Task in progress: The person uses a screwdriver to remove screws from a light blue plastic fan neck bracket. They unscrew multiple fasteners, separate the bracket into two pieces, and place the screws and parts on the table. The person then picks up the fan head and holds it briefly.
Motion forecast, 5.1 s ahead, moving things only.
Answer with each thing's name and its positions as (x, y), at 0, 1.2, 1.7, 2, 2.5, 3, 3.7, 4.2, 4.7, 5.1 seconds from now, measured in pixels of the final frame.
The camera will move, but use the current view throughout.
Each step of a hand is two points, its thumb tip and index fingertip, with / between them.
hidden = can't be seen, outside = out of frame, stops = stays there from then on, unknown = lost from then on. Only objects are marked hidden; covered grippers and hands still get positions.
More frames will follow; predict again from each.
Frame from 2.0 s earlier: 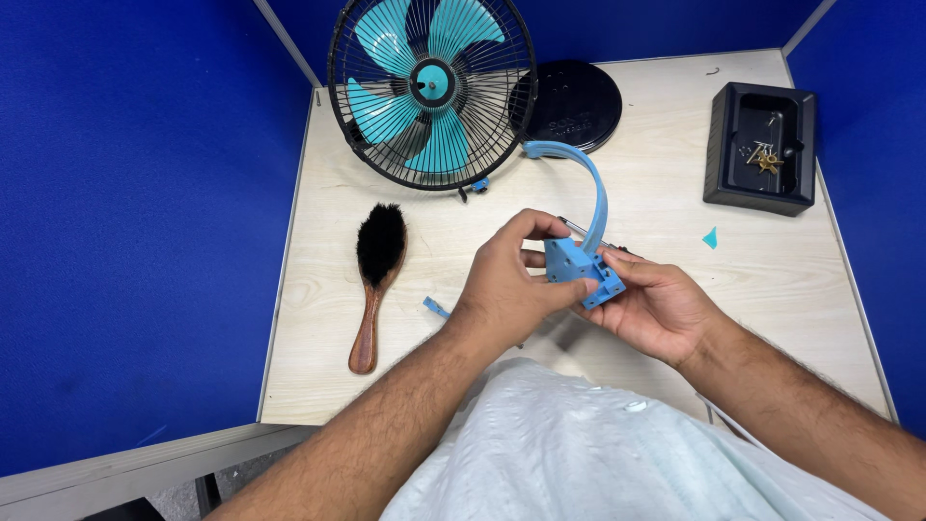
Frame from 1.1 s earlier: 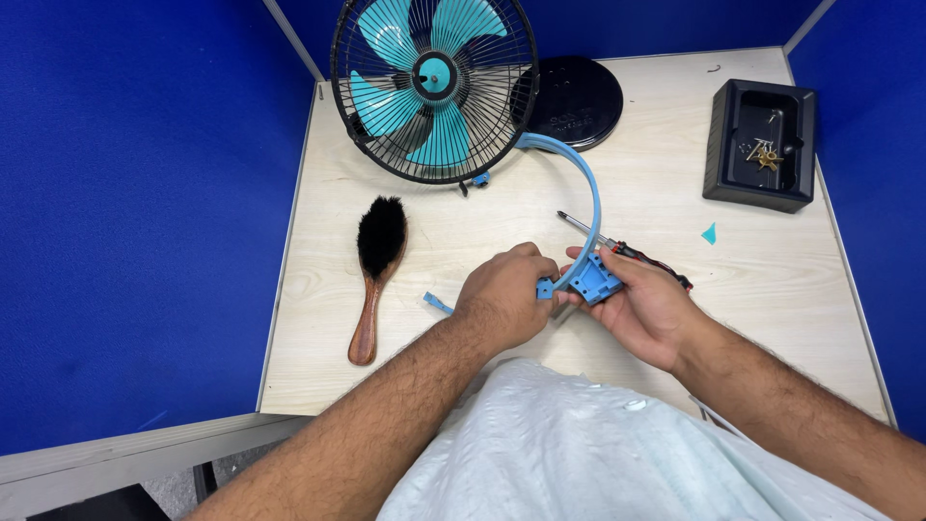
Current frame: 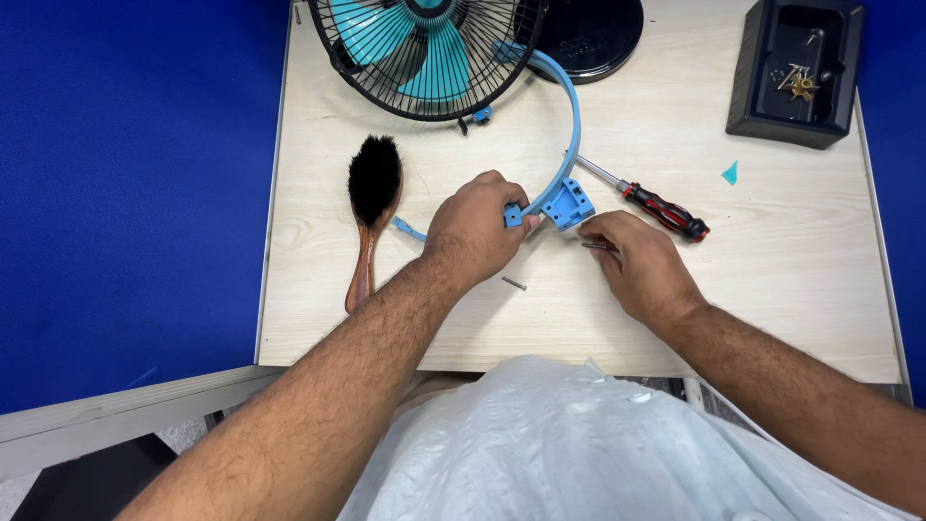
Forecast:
light blue curved fan arm: (572, 156) (565, 139) (560, 137) (561, 141) (596, 181) (699, 171) (694, 89) (685, 91) (711, 97) (711, 97)
light blue bracket half: (567, 204) (573, 184) (569, 198) (576, 198) (596, 194) stops
light blue bracket half: (512, 216) (511, 203) (506, 190) (505, 197) (534, 223) (550, 169) (489, 173) (488, 179) (525, 170) (565, 169)
left hand: (535, 223)/(519, 218) (532, 202)/(522, 204) (532, 187)/(521, 191) (533, 198)/(518, 199) (540, 224)/(540, 217) (591, 175)/(577, 148) (518, 184)/(500, 155) (492, 150)/(497, 158) (499, 152)/(535, 148) (528, 156)/(552, 149)
right hand: (591, 256)/(584, 236) (563, 199)/(563, 183) (564, 211)/(566, 205) (576, 214)/(594, 188) (592, 148)/(584, 177) (710, 153)/(694, 165) (722, 74)/(700, 91) (697, 84)/(680, 104) (573, 205)/(574, 147) (564, 213)/(583, 153)

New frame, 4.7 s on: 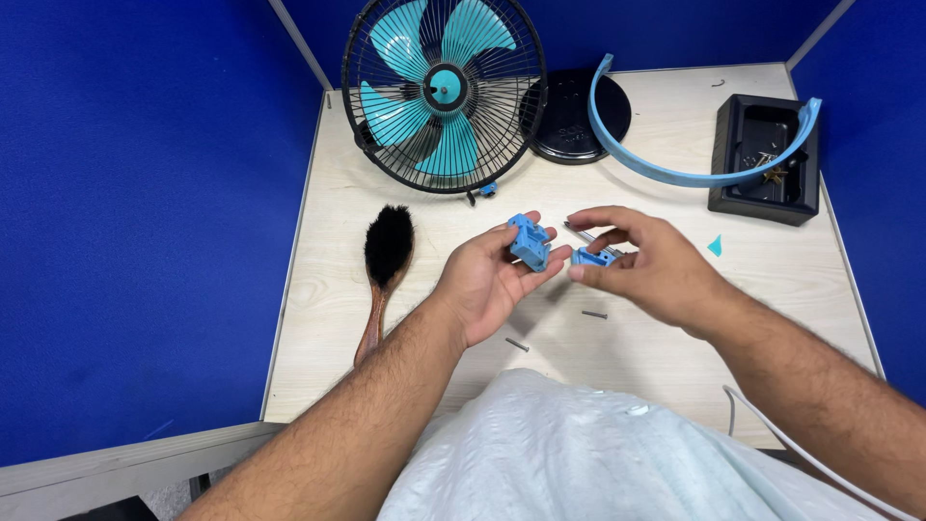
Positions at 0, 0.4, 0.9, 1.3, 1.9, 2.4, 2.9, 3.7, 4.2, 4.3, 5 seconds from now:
light blue bracket half: (590, 260) (590, 260) (590, 260) (590, 260) (590, 260) (590, 260) (596, 265) (604, 271) (622, 267) (628, 266) (648, 288)
light blue bracket half: (530, 243) (564, 243) (655, 217) (655, 231) (664, 223) stops
long silver screw: (593, 314) (593, 314) (593, 314) (593, 314) (603, 303) (743, 279) stops
long silver screw: (517, 344) (517, 344) (517, 344) (517, 344) (523, 341) (590, 316) (658, 291) hidden hidden hidden (780, 283)
small teal plastic fragment: (715, 246) (715, 246) (715, 246) (715, 246) (715, 246) (715, 246) (715, 246) (715, 246) (765, 253) (769, 251) (776, 249)
left hand: (506, 226)/(538, 222) (532, 230)/(554, 223) (490, 307)/(481, 291) (488, 323)/(491, 309) (516, 341)/(512, 336) (607, 279)/(599, 282) (643, 292)/(630, 294) (593, 314)/(594, 270) (616, 328)/(620, 283) (618, 330)/(624, 282) (610, 344)/(633, 310)
right hand: (573, 274)/(573, 223) (565, 281)/(581, 228) (646, 247)/(675, 217) (655, 251)/(672, 229) (612, 314)/(619, 310) (739, 288)/(751, 294) (653, 307)/(653, 301) (729, 271)/(736, 261) (758, 267)/(769, 259) (748, 260)/(762, 247) (627, 328)/(630, 270)

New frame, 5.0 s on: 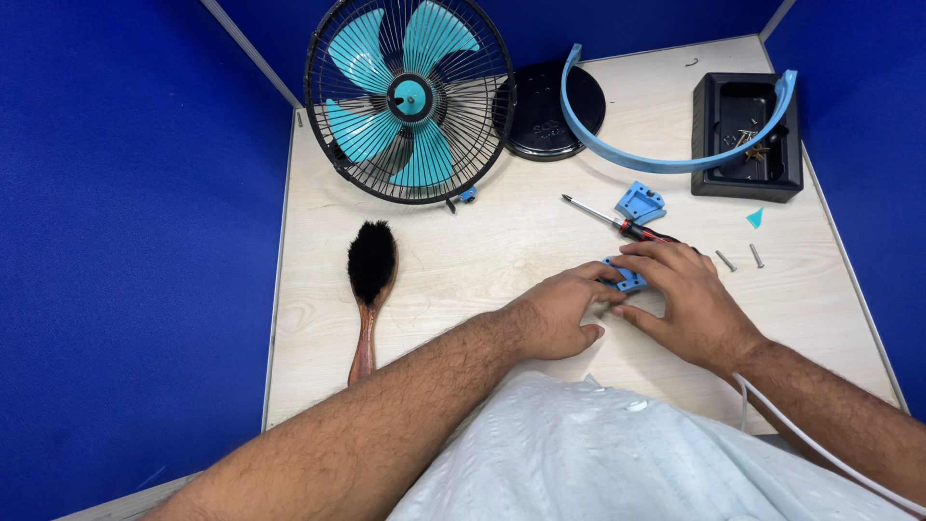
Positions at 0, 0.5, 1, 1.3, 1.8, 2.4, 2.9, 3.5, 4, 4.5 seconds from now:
light blue bracket half: (625, 275) (750, 218) stops
light blue bracket half: (641, 204) (641, 204) (633, 204) (654, 197) (675, 199) stops
wooden brush with black bristles: (369, 300) (369, 300) (369, 300) (364, 295) (310, 294) (324, 294) stops
red and black screwdriver: (634, 230) (634, 230) (634, 230) (634, 230) (634, 230) (598, 258) (651, 298) (659, 294) (655, 290) (571, 273)
fan head with teal blades and black cage: (409, 100) (409, 100) (409, 100) (409, 100) (409, 100) (409, 100) (419, 98) (426, 115) (449, 178) (457, 175)
left hand: (600, 334)/(620, 296) (582, 297)/(597, 271) (447, 308)/(451, 287) (383, 302)/(367, 282) (320, 297)/(300, 285) (373, 214)/(345, 218) (387, 144)/(378, 135) (396, 159)/(391, 154) (406, 217)/(413, 225) (420, 217)/(419, 222)
right hand: (617, 315)/(613, 257) (734, 237)/(767, 201) (652, 217)/(643, 203) (677, 215)/(666, 200) (650, 229)/(659, 210) (633, 263)/(645, 235) (679, 314)/(694, 288) (686, 312)/(699, 286) (682, 306)/(697, 283) (576, 270)/(587, 274)

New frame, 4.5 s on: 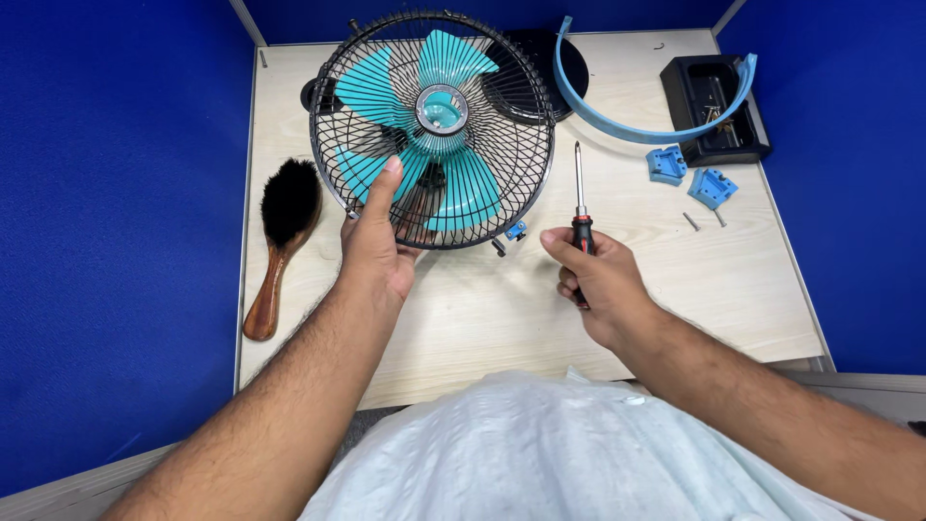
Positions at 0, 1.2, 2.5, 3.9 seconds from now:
red and black screwdriver: (582, 224) (545, 195) (540, 204) (559, 209)
fan head with teal blades and black cage: (433, 129) (406, 136) (426, 133) (430, 133)
left hand: (394, 168)/(387, 176) (353, 176)/(367, 190) (432, 200)/(443, 208) (478, 204)/(483, 213)
right hand: (545, 239)/(555, 243) (522, 187)/(513, 206) (507, 216)/(514, 219) (546, 209)/(539, 230)

